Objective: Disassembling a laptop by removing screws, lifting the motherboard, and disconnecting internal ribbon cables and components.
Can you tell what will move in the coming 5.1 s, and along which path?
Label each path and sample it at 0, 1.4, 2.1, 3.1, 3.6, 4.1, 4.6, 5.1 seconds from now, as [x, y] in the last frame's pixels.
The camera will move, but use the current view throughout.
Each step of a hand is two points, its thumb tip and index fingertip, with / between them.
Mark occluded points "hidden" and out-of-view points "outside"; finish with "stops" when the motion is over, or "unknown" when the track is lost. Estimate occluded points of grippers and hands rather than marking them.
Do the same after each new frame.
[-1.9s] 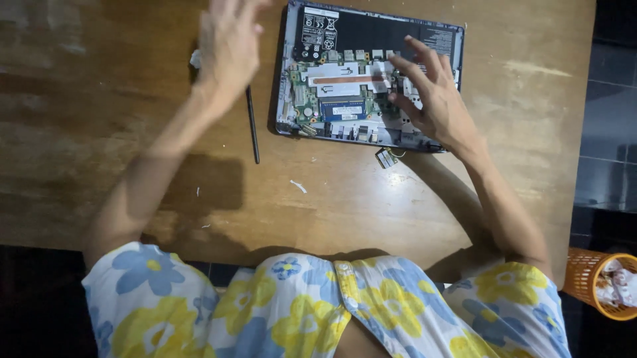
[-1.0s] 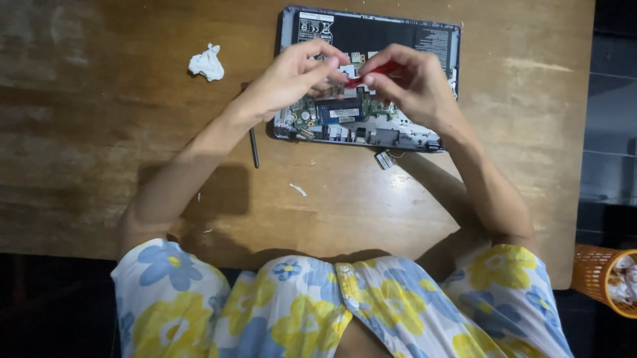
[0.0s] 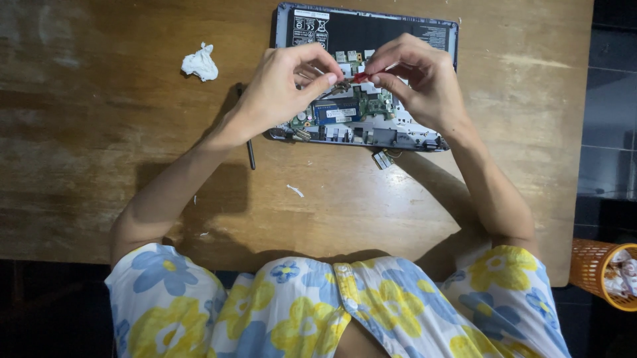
red-handled screwdriver: [366, 76] [362, 82] [380, 63] [381, 64] [410, 56] [408, 56] [373, 53] [360, 56]
left hand: [339, 77]/[341, 74] [333, 79]/[338, 78] [325, 67]/[335, 64] [328, 64]/[334, 56] [369, 125]/[369, 80] [374, 133]/[366, 80] [361, 134]/[345, 80] [360, 136]/[346, 80]
right hand: [368, 78]/[368, 73] [373, 79]/[364, 87] [391, 63]/[387, 66] [385, 68]/[387, 58] [411, 53]/[413, 53] [413, 52]/[413, 54] [372, 56]/[377, 51] [366, 55]/[366, 56]

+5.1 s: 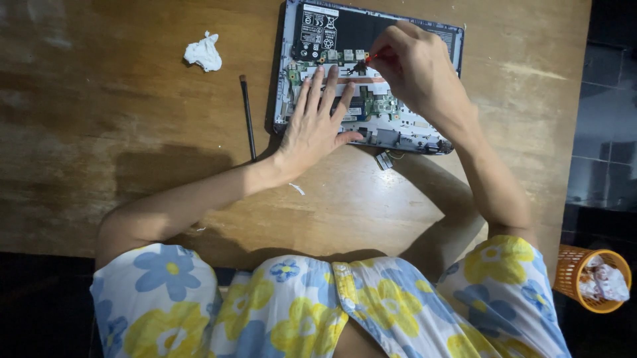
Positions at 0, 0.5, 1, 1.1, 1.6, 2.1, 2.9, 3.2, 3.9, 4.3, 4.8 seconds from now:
red-handled screwdriver: [372, 58] [357, 61] [351, 59] [356, 56] [355, 61] [352, 58] hidden hidden [353, 63] [362, 59] [363, 56]
right hand: [378, 57]/[378, 58] [350, 55]/[364, 43] [353, 47]/[372, 46] [361, 44]/[363, 33] [358, 43]/[388, 62] [354, 53]/[376, 50] [369, 37]/[378, 57] [361, 36]/[369, 52] [363, 36]/[361, 44] [366, 48]/[365, 57] [358, 57]/[366, 48]

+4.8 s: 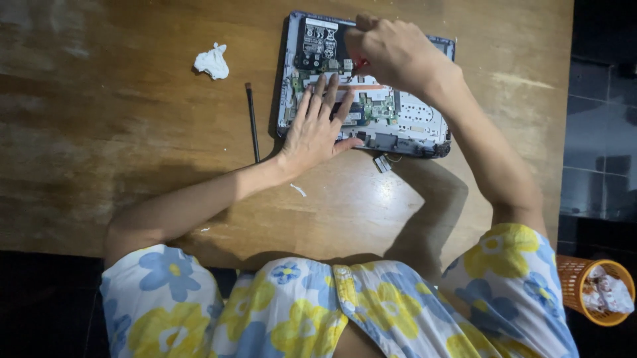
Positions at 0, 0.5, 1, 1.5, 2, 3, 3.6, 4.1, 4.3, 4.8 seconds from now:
red-handled screwdriver: [361, 64] [376, 55] [390, 71] [384, 73] [379, 78] [394, 71] [392, 70] [388, 66] [386, 66] [353, 85]
left hand: [366, 144]/[354, 87] [360, 130]/[350, 86] [344, 76]/[347, 75] [349, 87]/[346, 79] [353, 84]/[351, 79] [338, 80]/[341, 81] [338, 80]/[341, 79] [336, 67]/[339, 62] [334, 67]/[338, 61] [319, 111]/[318, 99]
right hand: [357, 65]/[364, 56] [371, 57]/[379, 56] [380, 73]/[384, 74] [379, 82]/[384, 71] [378, 81]/[378, 75] [397, 72]/[391, 66] [397, 71]/[387, 67] [390, 65]/[384, 63] [387, 66]/[381, 64] [352, 81]/[358, 80]

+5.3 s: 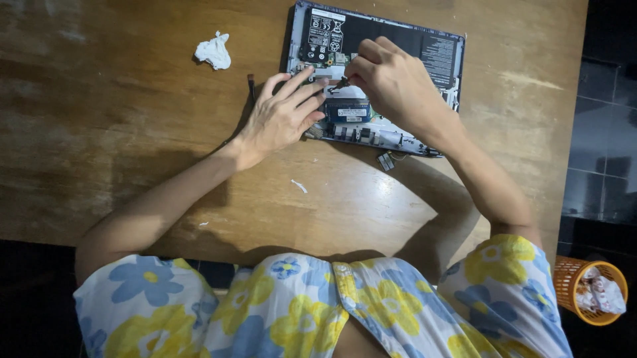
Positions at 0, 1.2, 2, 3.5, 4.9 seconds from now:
red-handled screwdriver: [350, 80] [342, 77] [343, 74] [335, 76] [342, 79]
right hand: [349, 76]/[356, 73] [340, 77]/[361, 70] [334, 78]/[363, 72] [335, 74]/[342, 65] [335, 77]/[347, 67]

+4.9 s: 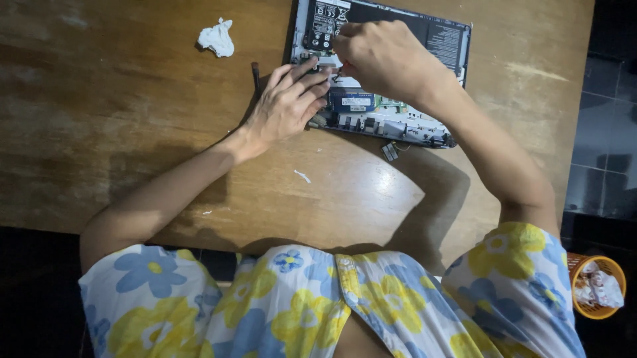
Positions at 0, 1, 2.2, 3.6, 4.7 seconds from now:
red-handled screwdriver: [346, 68] [386, 76] [386, 74] [398, 62] [400, 47]
left hand: [324, 102]/[328, 83] [349, 86]/[350, 80] [371, 73]/[365, 75] [344, 59]/[345, 55] [317, 56]/[322, 48]
right hand: [338, 66]/[352, 56] [378, 75]/[379, 74] [386, 72]/[385, 76] [399, 62]/[399, 63] [385, 50]/[384, 48]

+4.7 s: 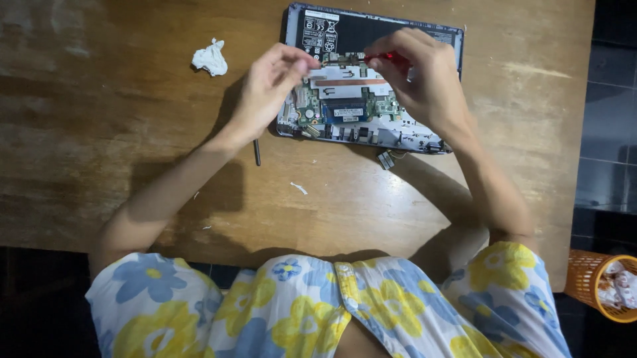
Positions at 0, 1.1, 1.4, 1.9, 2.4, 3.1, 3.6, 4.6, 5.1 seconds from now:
red-handled screwdriver: [384, 57] [317, 68] [318, 62] [335, 66] [342, 69] [337, 76] [330, 69] [322, 67] [310, 69]
left hand: [305, 69]/[310, 60] [281, 86]/[298, 76] [293, 85]/[295, 77] [291, 72]/[287, 70] [297, 75]/[293, 74] [304, 82]/[300, 75] [283, 74]/[296, 71] [278, 81]/[296, 77] [287, 81]/[303, 77]
right hand: [369, 60]/[368, 58] [314, 72]/[326, 66] [323, 55]/[326, 58] [324, 64]/[320, 64] [335, 67]/[330, 69] [331, 78]/[333, 73] [321, 70]/[333, 65] [323, 64]/[337, 67] [318, 55]/[325, 65]

